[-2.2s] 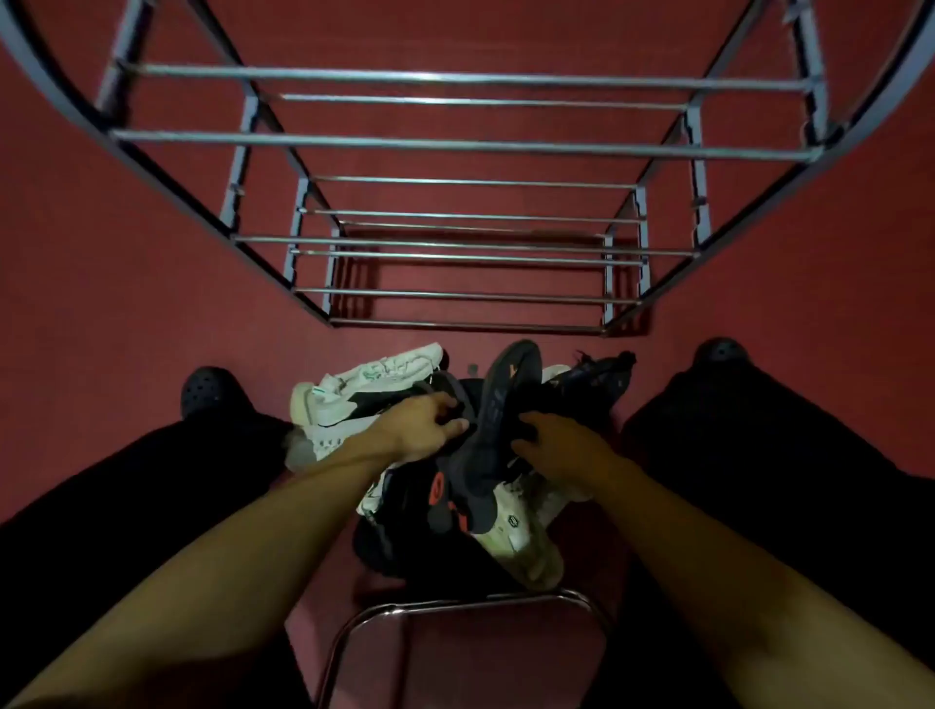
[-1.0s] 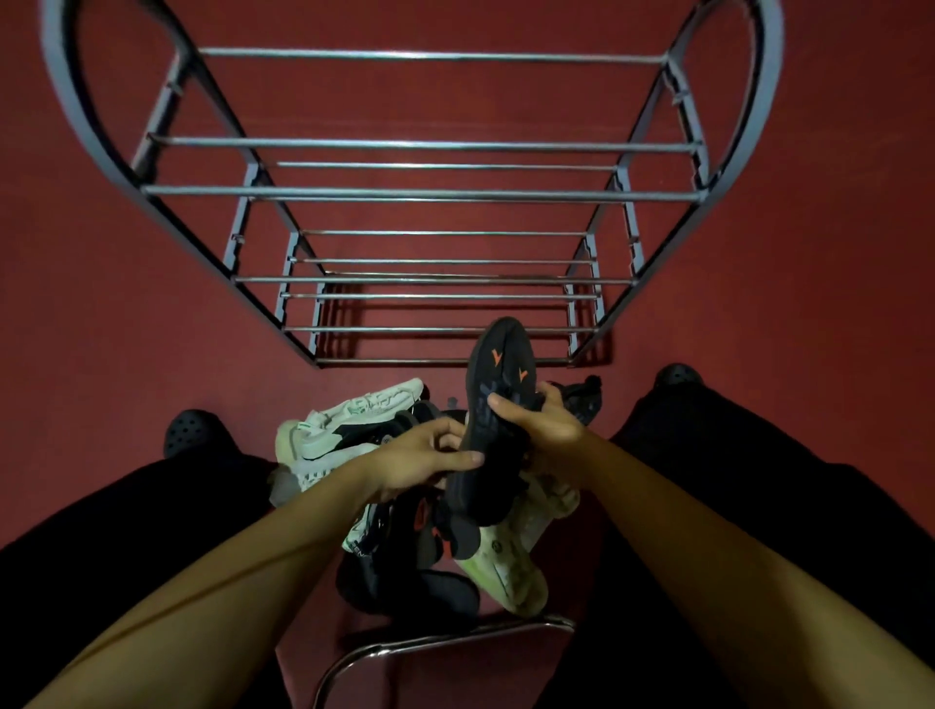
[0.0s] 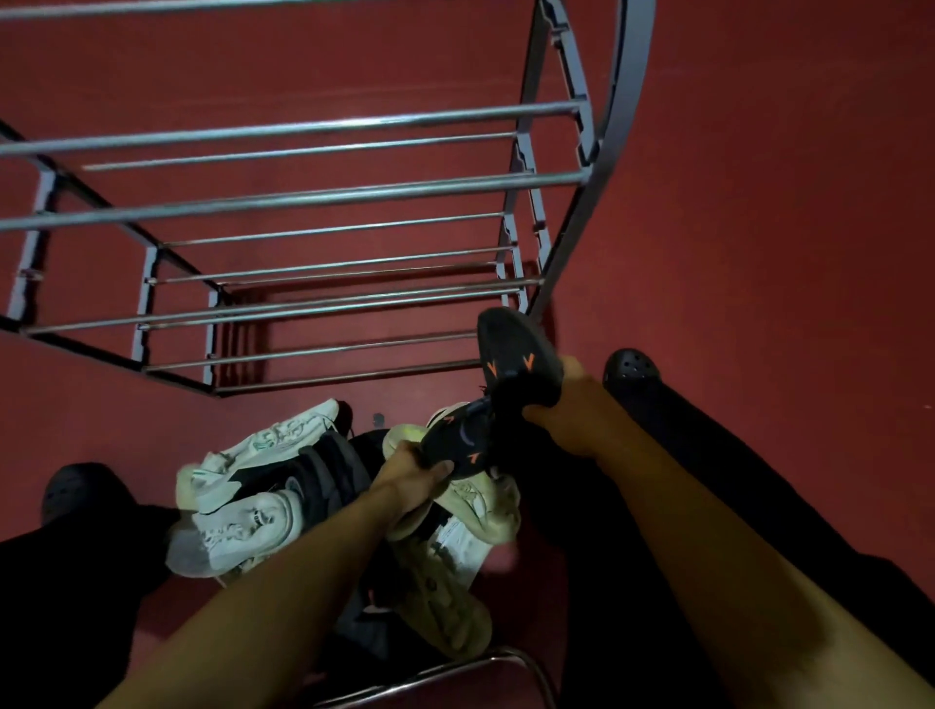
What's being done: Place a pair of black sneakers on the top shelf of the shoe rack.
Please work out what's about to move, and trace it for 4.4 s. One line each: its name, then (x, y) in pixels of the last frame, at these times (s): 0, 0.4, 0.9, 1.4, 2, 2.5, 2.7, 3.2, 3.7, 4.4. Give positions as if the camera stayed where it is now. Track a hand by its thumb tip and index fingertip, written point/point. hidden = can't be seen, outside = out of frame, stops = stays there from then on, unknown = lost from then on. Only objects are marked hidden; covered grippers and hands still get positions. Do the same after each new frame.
black sneaker with orange marks: (523, 395) (522, 395) (368, 471) (229, 582) (143, 523) (158, 488) (70, 507) outside (21, 151) (40, 90)
black sneaker with orange marks: (462, 439) (459, 439) (291, 510) (82, 614) (71, 471) outside outside outside outside outside
left hand: (453, 462)/(435, 460) (434, 423)/(426, 430) (230, 378)/(245, 432) outside/(11, 475) (32, 545)/(119, 482) outside outside outside outside outside
right hand: (530, 408)/(548, 363) (525, 387)/(534, 391) (362, 404)/(356, 428) (182, 496)/(205, 492) (130, 408)/(173, 428) (50, 375)/(185, 406) outside/(89, 415) outside (26, 119)/(66, 141) (81, 73)/(100, 126)

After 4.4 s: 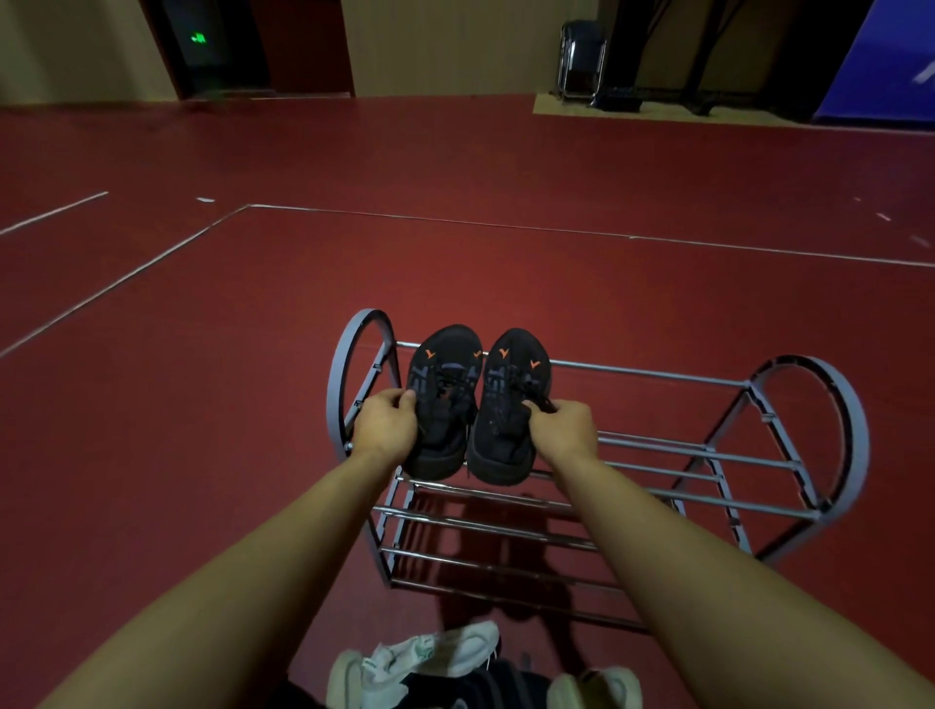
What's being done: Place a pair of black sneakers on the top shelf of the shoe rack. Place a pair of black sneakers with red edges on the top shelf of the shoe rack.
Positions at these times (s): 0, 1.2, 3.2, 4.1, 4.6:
black sneaker with orange marks: (508, 406) (527, 438) stops
beige sneaker with yellow-green tint: (577, 693) outside outside stops
left hand: (408, 391)/(421, 409) outside outside (494, 673)/(468, 691) outside/(418, 663)
right hand: (526, 401)/(525, 425) outside outside outside outside

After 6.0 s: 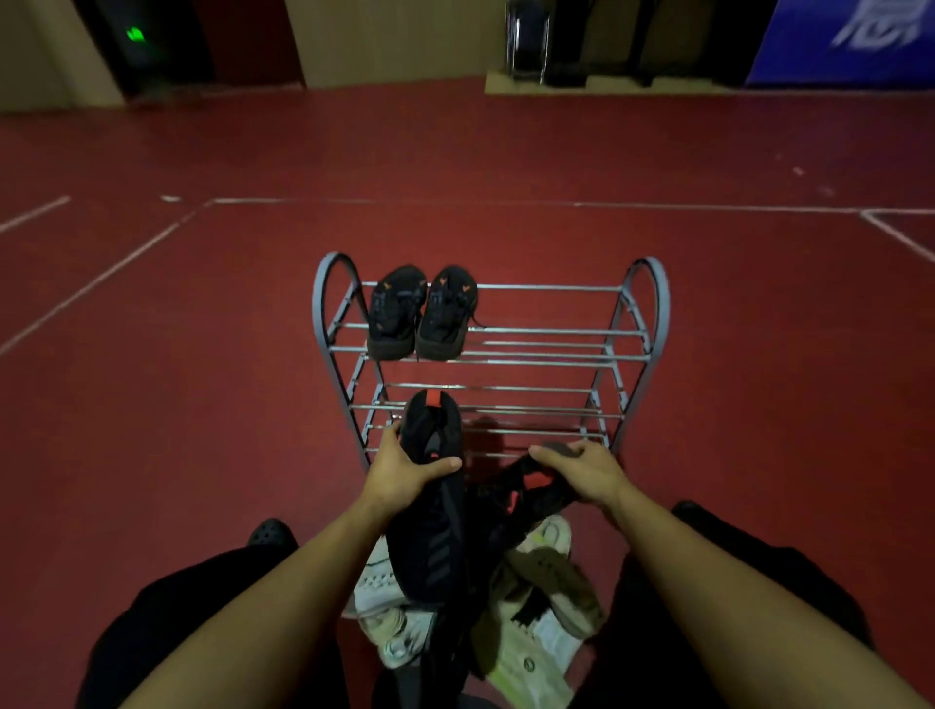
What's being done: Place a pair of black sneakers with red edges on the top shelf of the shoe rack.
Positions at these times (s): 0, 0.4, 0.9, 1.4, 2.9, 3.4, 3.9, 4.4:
black sneaker with red edges: (428, 497) (442, 456) (482, 438) (497, 424) (525, 309) (525, 323) stops
black sneaker with red edges: (514, 500) (551, 430) (560, 414) (555, 405) (587, 321) (582, 327) (587, 321) (587, 321)
white sneaker: (377, 582) (377, 582) (377, 582) (377, 582) (377, 582) (377, 582) (377, 582) (409, 572)
left hand: (463, 461)/(416, 423) (478, 417)/(427, 366) (496, 410)/(477, 381) (489, 419)/(493, 393) (501, 291)/(508, 295) (510, 310)/(497, 305) (486, 393)/(483, 378) (414, 528)/(406, 508)
right hand: (535, 454)/(560, 476) (574, 347)/(592, 361) (579, 323)/(572, 359) (591, 346)/(563, 382) (612, 298)/(601, 306) (600, 302)/(611, 302) (522, 383)/(523, 365) (483, 509)/(490, 487)

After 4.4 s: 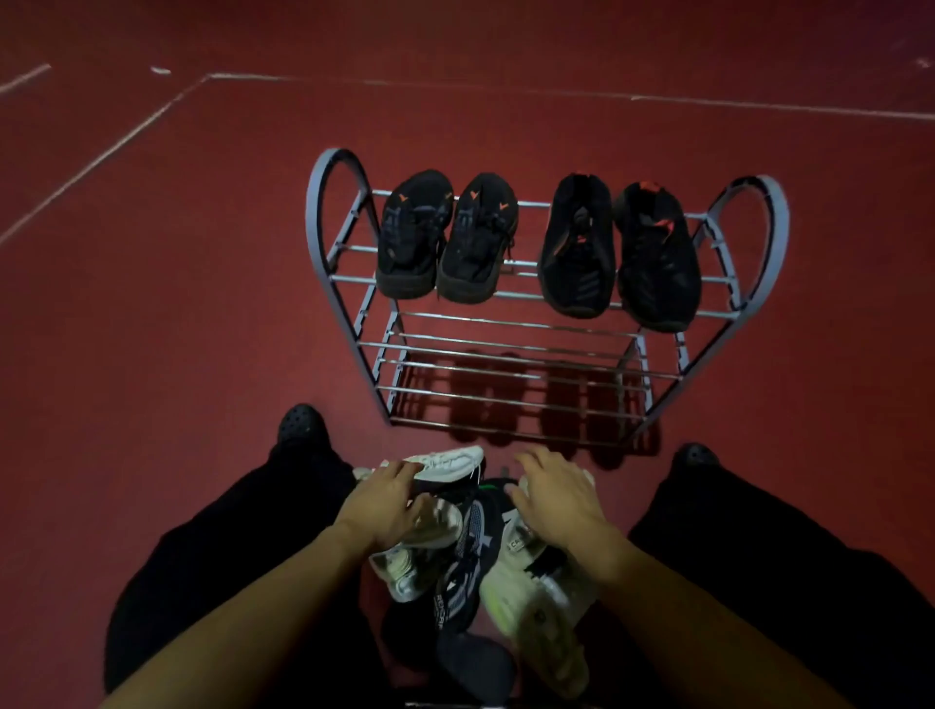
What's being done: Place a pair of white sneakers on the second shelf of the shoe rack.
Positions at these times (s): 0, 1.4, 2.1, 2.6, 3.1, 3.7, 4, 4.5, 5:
white sneaker: (421, 523) (450, 510) (485, 490) (508, 504) (507, 504) (531, 474) (520, 475) (511, 465) (496, 446)
white sneaker with green marks: (431, 468) (431, 468) (431, 468) (421, 479) (422, 487) (443, 445) (446, 473) (441, 454) (437, 439)
left hand: (427, 493)/(418, 465) (448, 441)/(436, 452) (445, 418)/(445, 435) (395, 481)/(395, 494) (402, 480)/(398, 506) (406, 408)/(396, 407) (414, 385)/(414, 384) (455, 401)/(459, 419) (470, 424)/(446, 403)
right hand: (508, 481)/(517, 453) (457, 453)/(467, 440) (485, 459)/(489, 469) (507, 446)/(508, 473) (506, 434)/(503, 467) (536, 413)/(527, 445) (520, 410)/(507, 433) (496, 429)/(495, 435) (473, 440)/(476, 424)

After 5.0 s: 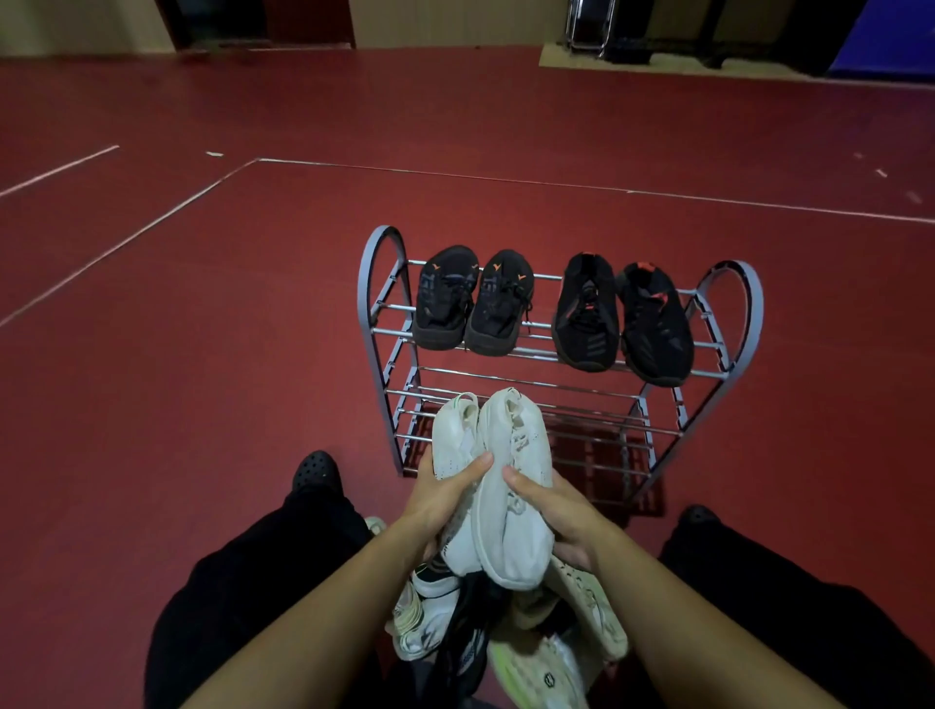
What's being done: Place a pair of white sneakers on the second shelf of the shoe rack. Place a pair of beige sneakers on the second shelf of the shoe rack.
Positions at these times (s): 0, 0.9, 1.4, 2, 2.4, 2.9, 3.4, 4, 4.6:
white sneaker: (513, 487) (499, 449) (517, 409) (515, 403) (515, 401) (522, 381) (506, 385) stops
white sneaker with green marks: (457, 479) (444, 440) (447, 406) (458, 389) (455, 389) stops
beige sneaker with yellow-green tint: (587, 607) (587, 607) (587, 607) (587, 607) (587, 607) (587, 607) (587, 607) (587, 607) (570, 575)
left hand: (496, 458)/(471, 442) (471, 437)/(448, 430) (466, 404)/(433, 394) (458, 391)/(430, 397) (453, 422)/(448, 419) (441, 424)/(437, 413) (446, 401)/(438, 391) (439, 463)/(429, 456) (477, 564)/(472, 552)
right hand: (499, 471)/(499, 462) (513, 479)/(511, 456) (524, 433)/(535, 422) (507, 447)/(503, 443) (507, 447)/(514, 448) (513, 439)/(523, 430) (506, 423)/(510, 419) (515, 489)/(524, 473) (548, 570)/(567, 552)

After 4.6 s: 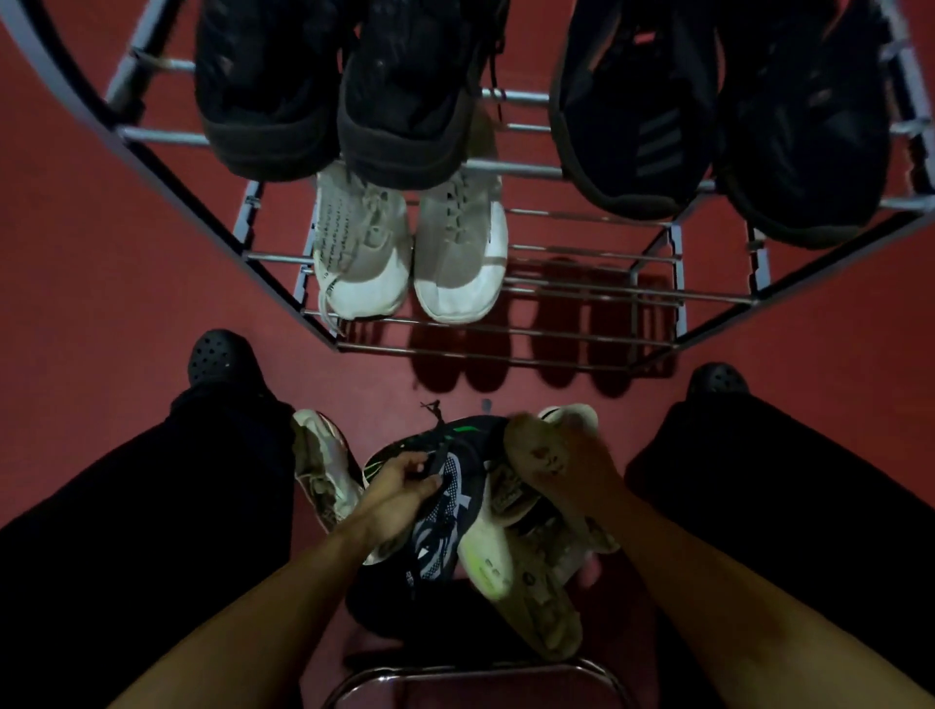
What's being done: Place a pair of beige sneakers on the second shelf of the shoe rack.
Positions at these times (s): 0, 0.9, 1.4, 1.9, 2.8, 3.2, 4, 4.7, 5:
beige sneaker with yellow-green tint: (558, 479) (554, 494) (540, 461) (612, 504) (615, 492) (616, 478) (596, 486) (594, 506) (597, 507)
beige sneaker with grey panels and lettering: (523, 482) (523, 482) (533, 472) (543, 460) (540, 491) (538, 452) (476, 454) (418, 458) (418, 458)
left hand: (436, 482)/(431, 463) (470, 456)/(462, 443) (509, 456)/(514, 464) (513, 480)/(508, 467) (528, 476)/(534, 475) (527, 457)/(523, 449) (449, 496)/(461, 485) (510, 543)/(512, 526) (509, 531)/(503, 525)
right hand: (530, 479)/(554, 443) (556, 474)/(566, 464) (554, 445)/(546, 453) (621, 490)/(626, 470) (622, 481)/(628, 467) (625, 472)/(627, 454) (604, 487)/(602, 473) (597, 504)/(606, 493) (598, 500)/(601, 491)

